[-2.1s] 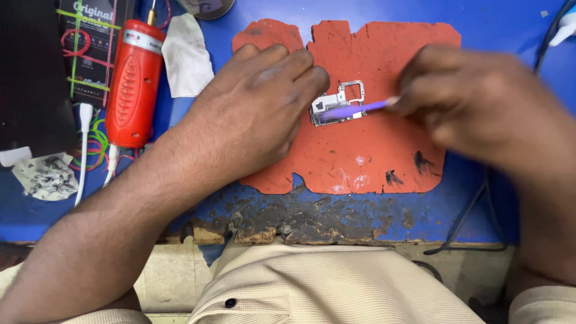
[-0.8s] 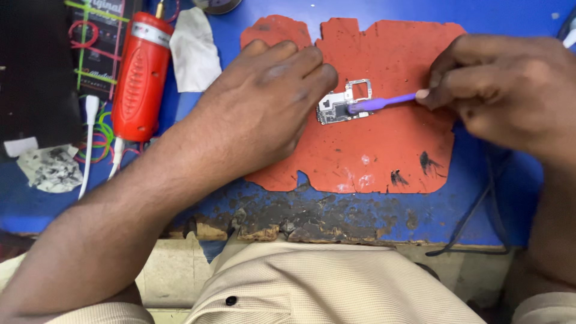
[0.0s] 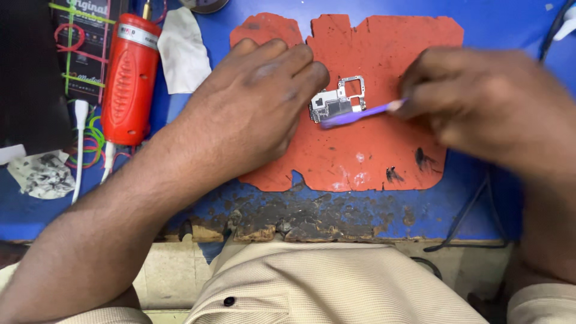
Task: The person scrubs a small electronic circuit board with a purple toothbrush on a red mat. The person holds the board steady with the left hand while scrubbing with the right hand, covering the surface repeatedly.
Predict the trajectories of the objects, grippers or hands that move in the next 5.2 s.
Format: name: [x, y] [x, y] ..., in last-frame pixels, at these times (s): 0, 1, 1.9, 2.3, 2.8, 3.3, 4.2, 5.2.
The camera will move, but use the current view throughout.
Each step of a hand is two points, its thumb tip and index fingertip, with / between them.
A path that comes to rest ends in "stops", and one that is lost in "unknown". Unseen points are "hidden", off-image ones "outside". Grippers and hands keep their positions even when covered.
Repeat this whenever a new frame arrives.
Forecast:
purple toothbrush: [364, 113] [375, 90] [373, 95] [381, 92] [345, 113] [360, 102] [372, 100] [350, 101]
left hand: [291, 102]/[314, 83] [290, 101]/[315, 81] [293, 103]/[315, 85] [287, 105]/[308, 90] [296, 108]/[314, 86] [288, 107]/[308, 90] [286, 107]/[306, 95] [292, 102]/[313, 87]
right hand: [426, 115]/[398, 109] [420, 93]/[402, 90] [415, 101]/[401, 97] [424, 90]/[403, 90] [425, 115]/[399, 114] [428, 110]/[406, 105] [425, 96]/[409, 92] [424, 105]/[403, 106]

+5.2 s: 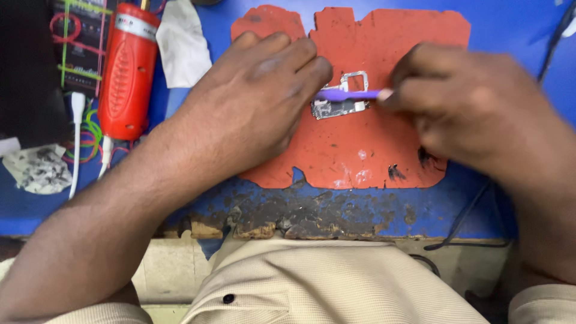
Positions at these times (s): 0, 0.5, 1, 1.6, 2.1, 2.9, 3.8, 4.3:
purple toothbrush: [354, 95] [380, 79] [357, 91] [349, 90] [355, 77] [356, 89] [345, 93] [365, 75]
left hand: [294, 95]/[317, 78] [291, 100]/[310, 86] [298, 95]/[318, 77] [294, 95]/[311, 78] [290, 94]/[299, 77] [295, 94]/[302, 80] [290, 95]/[304, 77] [284, 100]/[302, 81]
right hand: [430, 100]/[408, 100] [418, 80]/[402, 80] [429, 101]/[402, 96] [421, 84]/[400, 86] [434, 75]/[407, 70] [418, 91]/[393, 85] [405, 87]/[394, 89] [405, 69]/[395, 74]

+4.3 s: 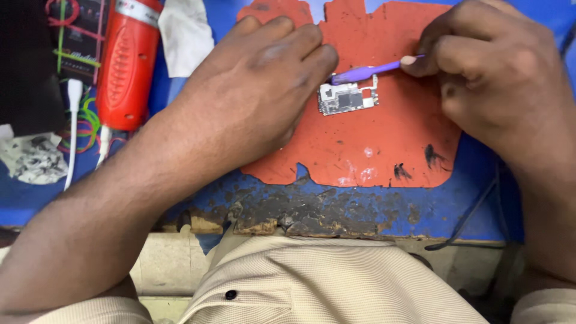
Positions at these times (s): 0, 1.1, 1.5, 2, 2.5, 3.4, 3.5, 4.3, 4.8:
purple toothbrush: [374, 69] [349, 89] [363, 81] [349, 87] [363, 81] [373, 67] [369, 71] [397, 71] [410, 66]
left hand: [289, 93]/[309, 73] [309, 86]/[317, 68] [303, 85]/[313, 69] [301, 87]/[313, 68] [298, 85]/[313, 71] [294, 85]/[313, 68] [316, 92]/[316, 67] [317, 111]/[332, 66] [316, 114]/[329, 66]
right hand: [416, 64]/[406, 69] [419, 83]/[402, 84] [429, 86]/[408, 81] [425, 84]/[406, 85] [418, 75]/[395, 74] [434, 56]/[423, 64] [441, 70]/[428, 73] [453, 48]/[444, 61] [469, 55]/[440, 56]

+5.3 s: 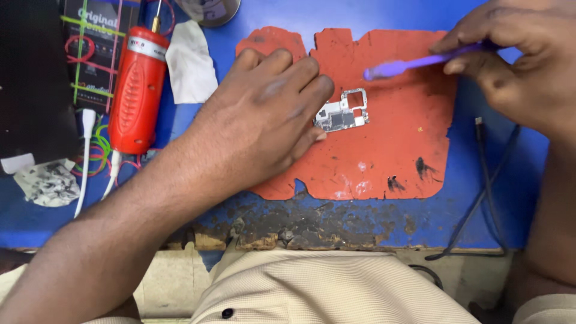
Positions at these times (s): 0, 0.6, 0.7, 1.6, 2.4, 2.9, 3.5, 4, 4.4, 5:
purple toothbrush: [416, 63] [373, 123] [389, 105] [393, 113] [356, 143] [370, 114] [361, 111] [354, 108] [348, 114] [338, 125]
small circuit board: [341, 113] [342, 131] [343, 130] [342, 131] stops
left hand: [315, 137]/[320, 98] [308, 142]/[331, 109] [308, 137]/[330, 107] [311, 131]/[329, 108] [309, 134]/[328, 108] [309, 135]/[327, 110] [301, 133]/[328, 111] [295, 127]/[329, 109] [299, 128]/[327, 106] [298, 128]/[323, 104]
right hand: [463, 53]/[469, 57] [435, 90]/[424, 90] [425, 76]/[419, 74] [442, 90]/[430, 92] [416, 99]/[406, 114] [421, 88]/[413, 96] [412, 81]/[407, 100] [416, 85]/[396, 102] [413, 88]/[400, 106] [401, 85]/[402, 104]

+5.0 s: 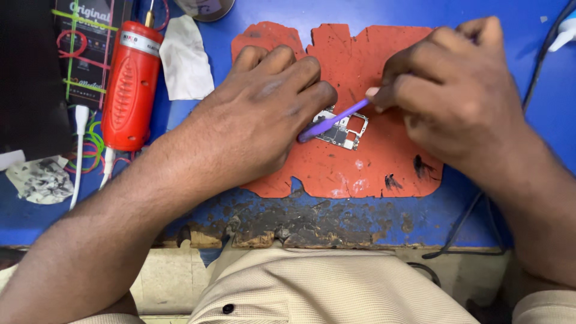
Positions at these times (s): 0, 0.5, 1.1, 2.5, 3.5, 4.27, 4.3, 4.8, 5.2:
purple toothbrush: [337, 119] [354, 104] [349, 116] [345, 100] [341, 117] [356, 110] [352, 118] [373, 106] [352, 129]
left hand: [296, 122]/[322, 97] [300, 119]/[321, 97] [301, 121]/[316, 103] [299, 108]/[326, 81] [298, 112]/[320, 88] [298, 113]/[320, 88] [298, 113]/[320, 88] [305, 133]/[318, 102] [308, 133]/[321, 105]
right hand: [402, 78]/[402, 97] [403, 80]/[407, 96] [412, 79]/[402, 97] [396, 82]/[390, 90] [413, 95]/[396, 99] [414, 85]/[409, 87] [418, 88]/[411, 91] [415, 78]/[419, 86] [419, 95]/[414, 100]

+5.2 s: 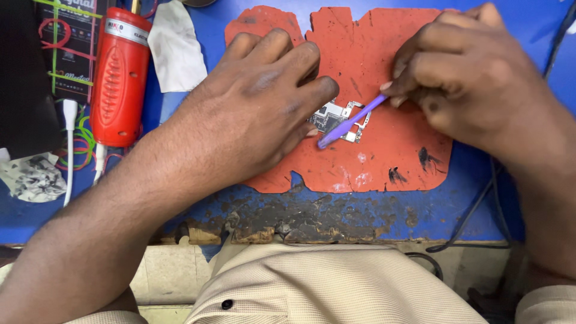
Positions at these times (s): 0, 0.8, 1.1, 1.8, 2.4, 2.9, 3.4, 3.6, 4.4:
purple toothbrush: [354, 120] [377, 93] [376, 80] [364, 95] [384, 81] [347, 123] [373, 90] [351, 121] [369, 92]
left hand: [306, 125]/[320, 95] [327, 160]/[326, 96] [320, 160]/[328, 91] [325, 166]/[335, 94] [317, 120]/[317, 83] [306, 101]/[312, 86] [305, 99]/[304, 91] [301, 103]/[308, 91] [315, 97]/[311, 90]
right hand: [425, 82]/[419, 88] [432, 54]/[423, 61] [417, 80]/[411, 85] [415, 66]/[407, 80] [439, 59]/[428, 62] [432, 80]/[414, 88] [422, 88]/[406, 92] [426, 91]/[409, 95] [416, 79]/[406, 88]

